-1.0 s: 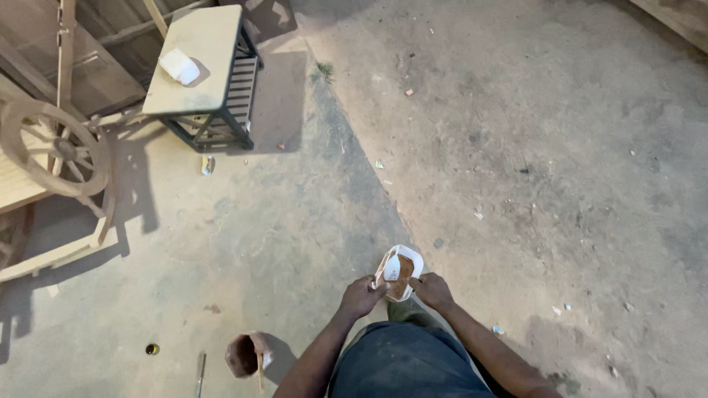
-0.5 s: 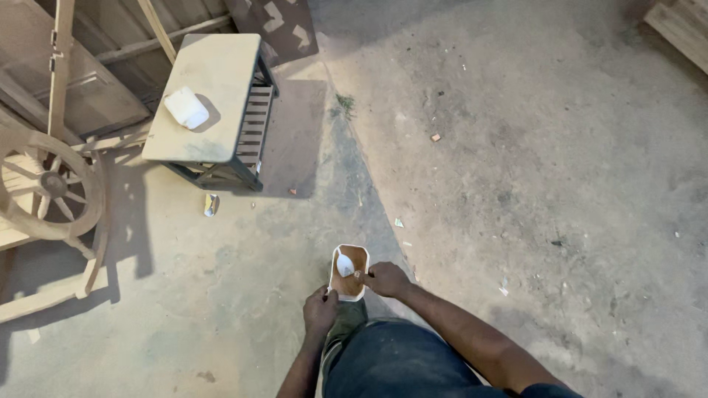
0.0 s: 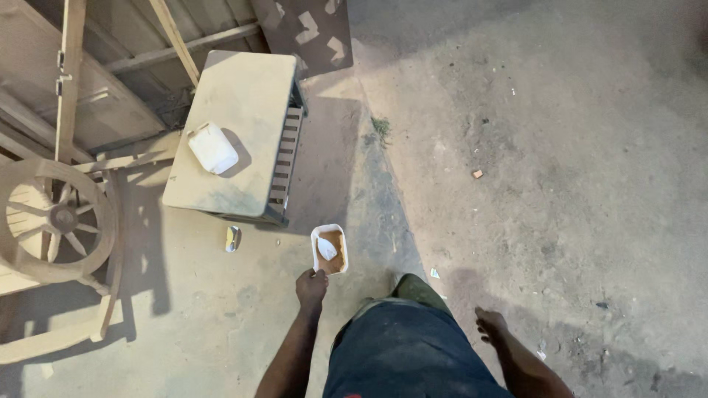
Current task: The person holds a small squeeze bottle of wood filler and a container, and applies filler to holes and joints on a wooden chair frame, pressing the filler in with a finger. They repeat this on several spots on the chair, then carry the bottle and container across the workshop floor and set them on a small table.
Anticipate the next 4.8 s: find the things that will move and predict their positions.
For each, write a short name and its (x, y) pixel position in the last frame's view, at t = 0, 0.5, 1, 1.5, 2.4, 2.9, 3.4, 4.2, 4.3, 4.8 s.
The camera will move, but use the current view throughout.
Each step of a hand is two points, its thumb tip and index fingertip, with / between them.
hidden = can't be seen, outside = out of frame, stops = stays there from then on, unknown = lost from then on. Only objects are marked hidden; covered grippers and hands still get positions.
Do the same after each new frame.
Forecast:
white plastic container of brown filler with a small bottle and stick: (330, 249) (291, 147) (243, 114) (245, 120) hidden hidden hidden hidden hidden hidden
left hand: (322, 270)/(325, 275) (289, 152)/(292, 157) (249, 111)/(255, 116) (292, 116)/(287, 125) outside/(373, 5) outside outside outside outside outside
right hand: (465, 295)/(468, 309) (427, 161)/(430, 176) (413, 107)/(418, 119) (423, 92)/(424, 106) outside outside outside outside outside outside

